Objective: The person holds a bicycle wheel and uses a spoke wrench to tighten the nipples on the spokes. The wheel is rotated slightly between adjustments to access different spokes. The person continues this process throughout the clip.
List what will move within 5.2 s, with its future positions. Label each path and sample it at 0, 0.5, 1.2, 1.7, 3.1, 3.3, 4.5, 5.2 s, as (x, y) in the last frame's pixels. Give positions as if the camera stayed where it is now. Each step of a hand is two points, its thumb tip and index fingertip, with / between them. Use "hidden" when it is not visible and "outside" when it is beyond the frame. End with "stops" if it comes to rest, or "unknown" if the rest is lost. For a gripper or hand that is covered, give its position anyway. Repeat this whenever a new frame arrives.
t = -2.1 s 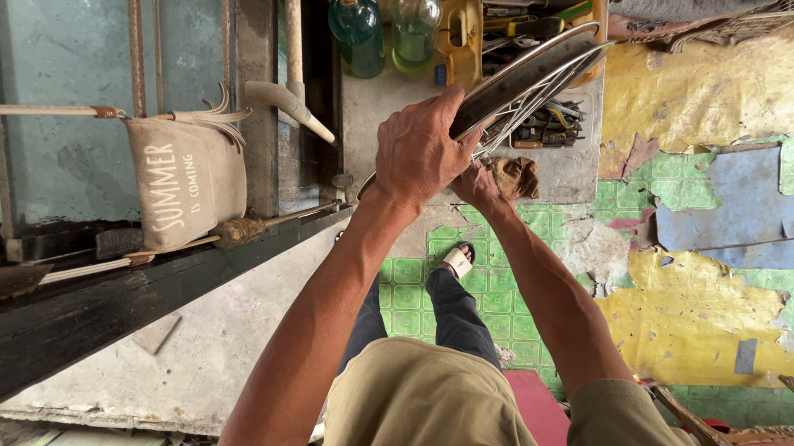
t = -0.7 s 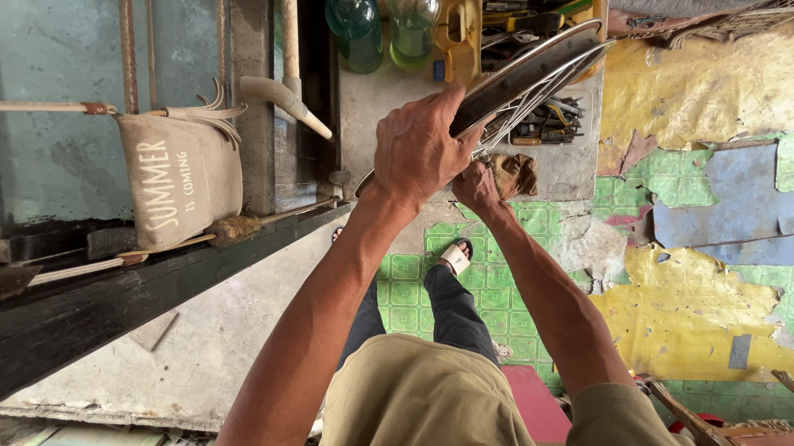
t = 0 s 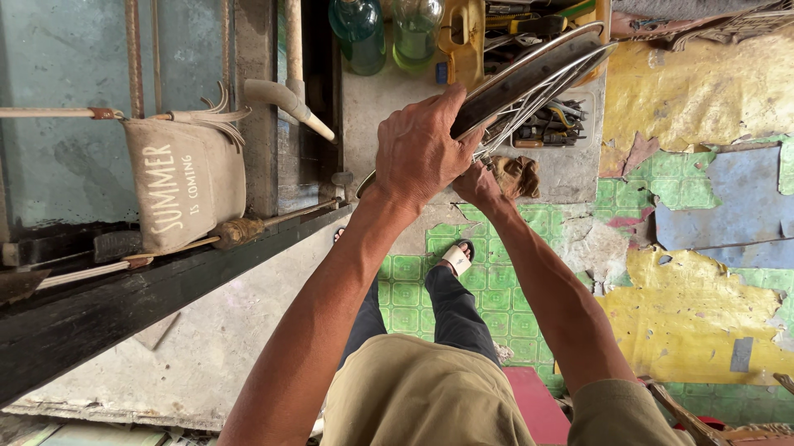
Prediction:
right hand: (446, 163)/(443, 156) (444, 164)/(450, 157) (434, 152)/(441, 148) (435, 162)/(447, 168) (443, 161)/(445, 164) (449, 163)/(453, 170) (445, 163)/(453, 172) (443, 156)/(451, 159)

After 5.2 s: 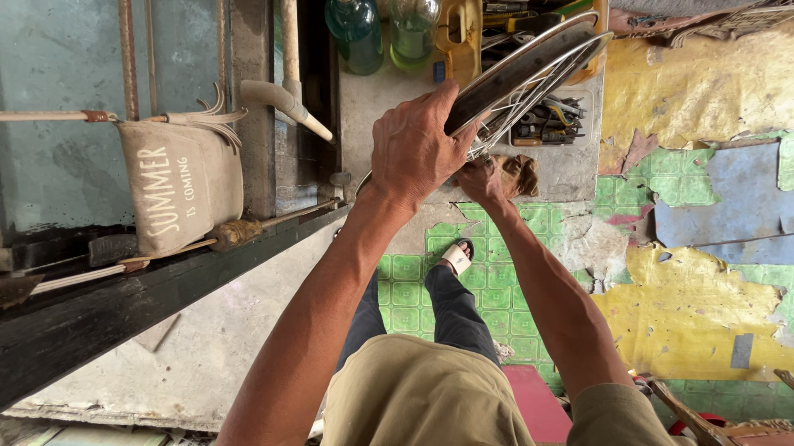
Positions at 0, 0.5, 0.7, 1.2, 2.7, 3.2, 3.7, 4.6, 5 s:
right hand: (441, 156)/(450, 158) (447, 162)/(455, 172) (447, 158)/(453, 166) (443, 162)/(448, 174) (449, 163)/(455, 172) (439, 152)/(449, 156) (440, 155)/(457, 175) (438, 162)/(447, 173) (439, 162)/(448, 172)

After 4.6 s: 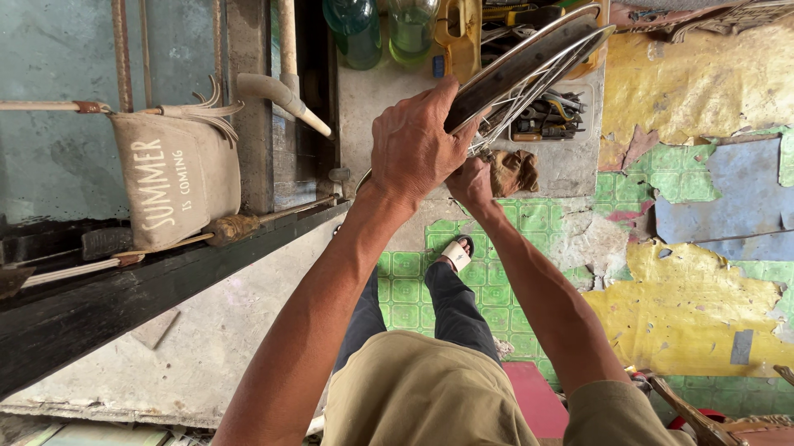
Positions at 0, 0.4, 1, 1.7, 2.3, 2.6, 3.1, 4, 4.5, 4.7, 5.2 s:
right hand: (438, 157)/(447, 169) (439, 158)/(447, 168) (429, 160)/(447, 159) (432, 167)/(445, 170) (438, 162)/(447, 160) (446, 156)/(451, 165) (443, 155)/(449, 164) (447, 157)/(454, 166) (445, 157)/(456, 172) (443, 155)/(456, 171) (432, 156)/(444, 143)

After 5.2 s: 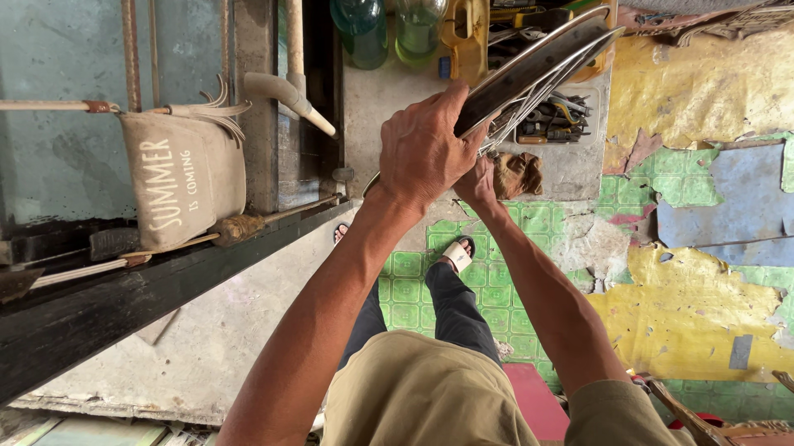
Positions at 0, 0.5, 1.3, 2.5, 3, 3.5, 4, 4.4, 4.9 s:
right hand: (436, 157)/(448, 144) (457, 152)/(457, 165) (450, 153)/(456, 168) (448, 162)/(449, 168) (447, 153)/(451, 153) (457, 153)/(458, 150) (449, 158)/(456, 161) (455, 153)/(456, 167) (453, 159)/(458, 172)

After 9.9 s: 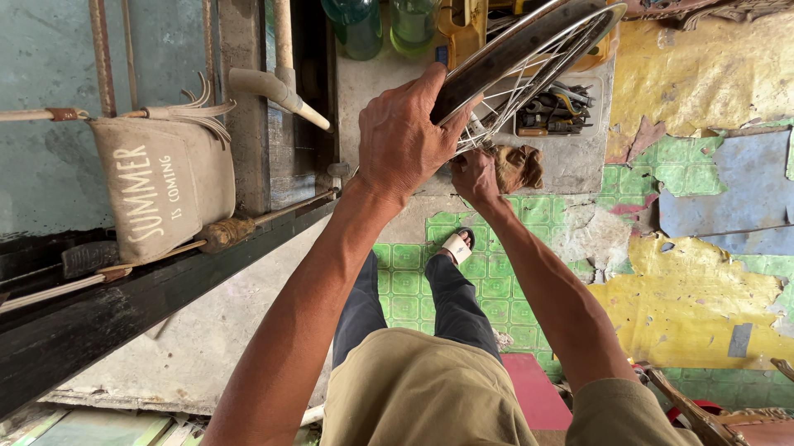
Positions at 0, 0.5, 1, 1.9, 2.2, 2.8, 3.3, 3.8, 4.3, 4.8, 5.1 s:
spoked metal bicycle wheel: (496, 78) (496, 77) (493, 100) (517, 102) (517, 101) (516, 100) (517, 95) stops
left hand: (477, 100)/(444, 94) (475, 101)/(446, 89) (480, 124)/(453, 115) (526, 117)/(515, 79) (520, 118)/(511, 84) (519, 119)/(512, 76) (519, 108)/(504, 91) (515, 108)/(492, 91) (517, 110)/(495, 89) (521, 107)/(503, 84) (522, 113)/(504, 85)
right hand: (452, 153)/(454, 161) (449, 156)/(453, 156) (436, 153)/(444, 155) (433, 158)/(442, 145) (440, 154)/(451, 138) (441, 166)/(446, 151) (449, 181)/(446, 173) (453, 185)/(447, 177) (453, 161)/(451, 163) (443, 153)/(449, 157) (438, 151)/(446, 150)

